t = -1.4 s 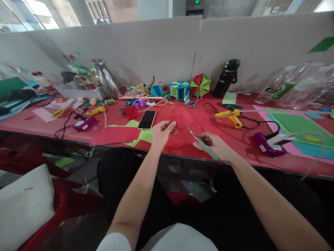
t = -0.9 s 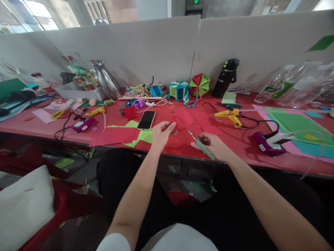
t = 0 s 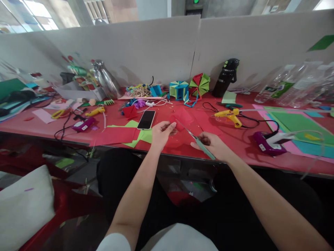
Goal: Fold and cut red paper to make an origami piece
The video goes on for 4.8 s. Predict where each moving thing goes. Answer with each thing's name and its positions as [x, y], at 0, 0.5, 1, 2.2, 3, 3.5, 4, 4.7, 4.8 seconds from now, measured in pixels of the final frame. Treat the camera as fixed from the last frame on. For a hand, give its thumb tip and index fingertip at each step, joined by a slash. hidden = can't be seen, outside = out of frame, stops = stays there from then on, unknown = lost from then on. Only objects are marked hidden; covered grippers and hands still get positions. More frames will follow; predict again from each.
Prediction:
green-handled scissors: [199, 142] [197, 140] [198, 141] [217, 127] [204, 134] [196, 139] stops
folded red paper triangle: [181, 121] [180, 121] [180, 121] [179, 123] [174, 117] [171, 117] [172, 117] stops
left hand: [176, 123]/[173, 125] [175, 122]/[172, 124] [177, 124]/[174, 125] [176, 126]/[174, 127] [174, 124]/[172, 122] [173, 123]/[168, 121] [175, 125]/[170, 124] stops
right hand: [192, 146]/[199, 144] [191, 146]/[199, 144] [191, 146]/[198, 144] [208, 125]/[216, 127] [197, 135]/[203, 136] [191, 144]/[199, 142] stops

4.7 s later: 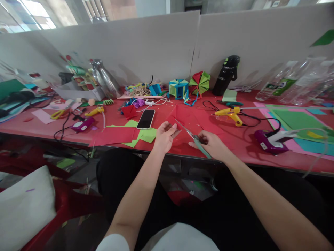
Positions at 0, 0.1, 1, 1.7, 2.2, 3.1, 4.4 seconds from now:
green-handled scissors: [195, 139] [195, 138] [195, 138] [196, 137] [196, 137] hidden [225, 128]
folded red paper triangle: [173, 117] [173, 117] [175, 117] [179, 118] [180, 118] [164, 116] hidden
small red paper sheet: [184, 134] [184, 134] [184, 134] [184, 134] [184, 134] [184, 134] [190, 140]
left hand: [177, 125]/[171, 124] [178, 126]/[171, 125] [180, 126]/[174, 125] [182, 128]/[178, 125] [182, 128]/[178, 126] [161, 119]/[162, 112] [187, 134]/[185, 131]

